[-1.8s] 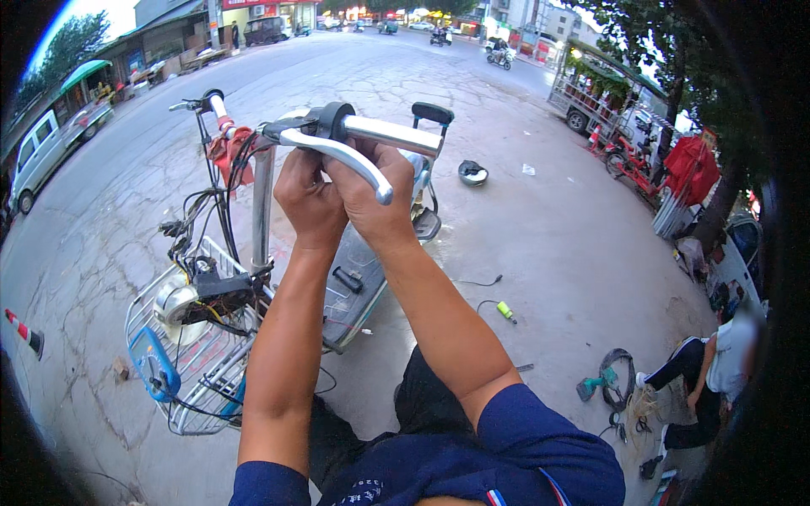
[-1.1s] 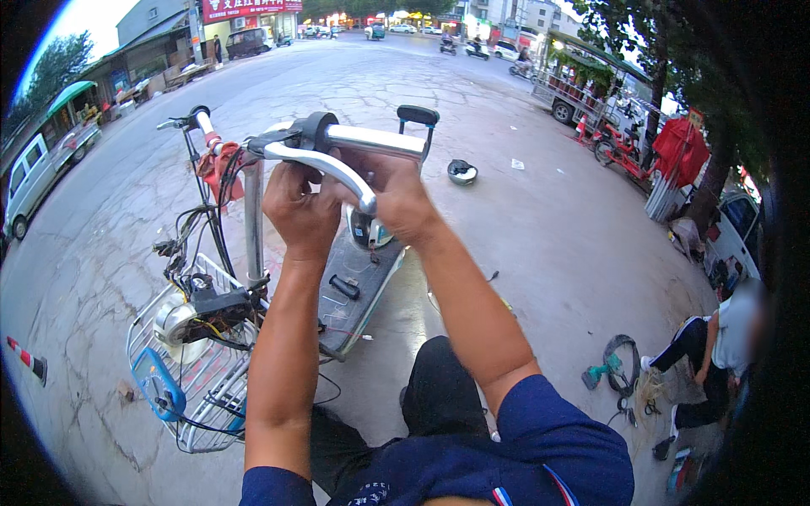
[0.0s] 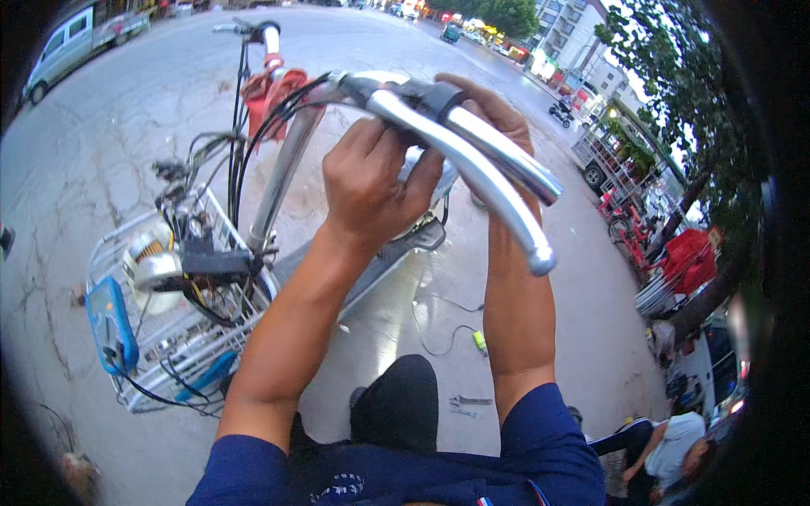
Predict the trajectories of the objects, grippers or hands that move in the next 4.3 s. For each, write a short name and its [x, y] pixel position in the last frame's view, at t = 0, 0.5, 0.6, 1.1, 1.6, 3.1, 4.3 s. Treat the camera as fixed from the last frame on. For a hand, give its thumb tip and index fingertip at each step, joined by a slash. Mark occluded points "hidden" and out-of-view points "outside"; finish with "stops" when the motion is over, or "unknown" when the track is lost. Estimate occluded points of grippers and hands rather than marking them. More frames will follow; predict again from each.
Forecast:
left hand: [436, 146]/[418, 138] [441, 145]/[422, 143] [445, 148]/[424, 146] [441, 153]/[423, 156] [445, 156]/[425, 153] [445, 157]/[426, 151] [350, 103]/[335, 88]
right hand: [461, 106]/[442, 81] [473, 147]/[467, 113] [477, 152]/[475, 121] [455, 134]/[454, 114] [452, 132]/[452, 118] [457, 131]/[453, 121] [433, 387]/[428, 390]

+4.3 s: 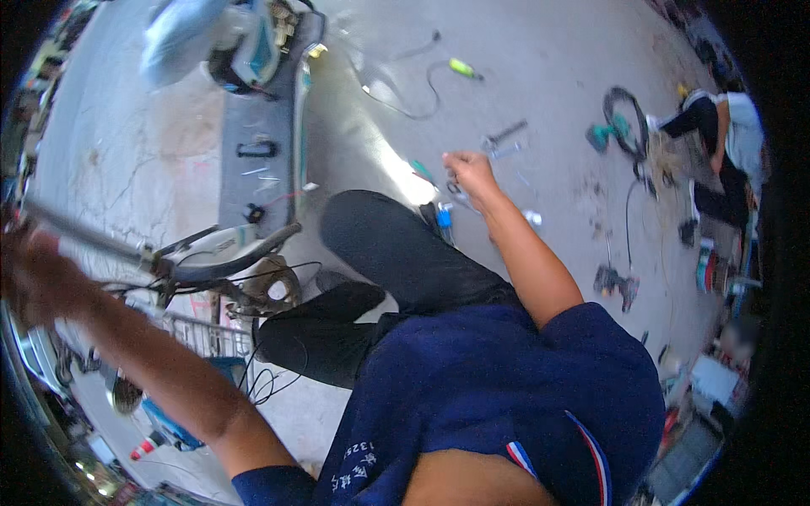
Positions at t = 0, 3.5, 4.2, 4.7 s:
teal-handled screwdriver: [424, 172] [431, 175] [424, 175] [405, 159]
right hand: [442, 164]/[443, 169] [434, 177]/[436, 173] [421, 180]/[428, 179] [408, 167]/[416, 166]

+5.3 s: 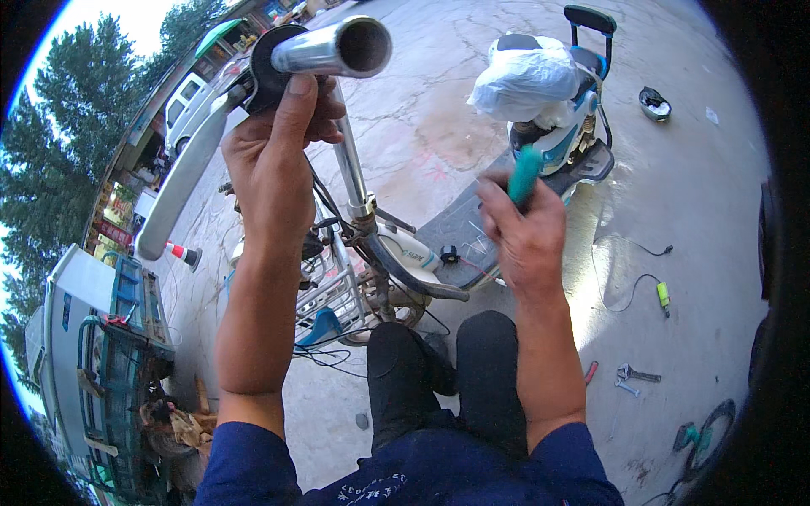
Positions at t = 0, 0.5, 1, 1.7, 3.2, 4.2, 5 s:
teal-handled screwdriver: [521, 181] [428, 99] [411, 92] [408, 94] [422, 92] [573, 211] [503, 184]
black handlebar switch housing: [276, 66] [277, 70] [283, 68] [299, 66] [326, 53] [299, 64] [301, 62]
left hand: [299, 87]/[320, 79] [281, 81]/[313, 80] [276, 91]/[324, 88] [320, 100]/[341, 85] [334, 92]/[354, 108] [312, 87]/[344, 88] [321, 83]/[342, 100]
right hand: [483, 187]/[479, 184] [345, 106]/[339, 94] [337, 87]/[333, 73] [334, 89]/[342, 75] [351, 82]/[365, 68] [611, 158]/[586, 153] [533, 265]/[586, 180]

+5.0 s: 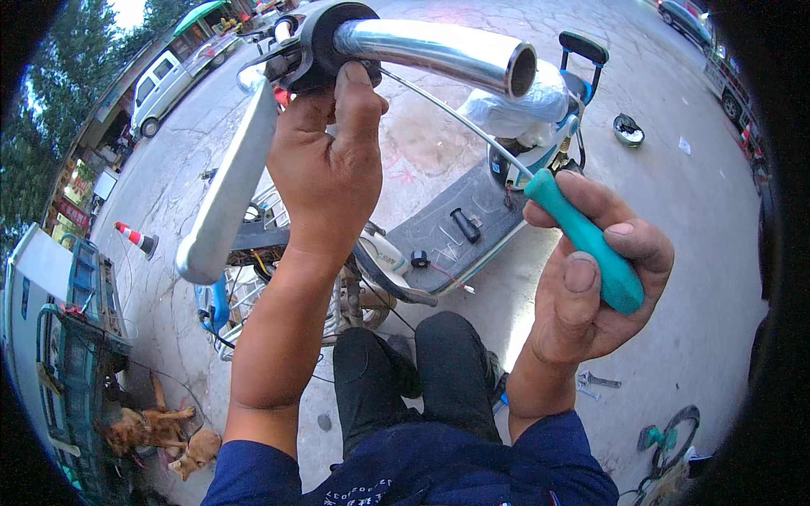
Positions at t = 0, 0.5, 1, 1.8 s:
teal-handled screwdriver: [557, 207] [552, 200] [552, 198] [591, 143]
black handlebar switch housing: [339, 46] [344, 47] [347, 48] [365, 44]
right hand: [576, 278]/[626, 215] [572, 262]/[616, 209] [569, 263]/[614, 209] [627, 229]/[706, 138]

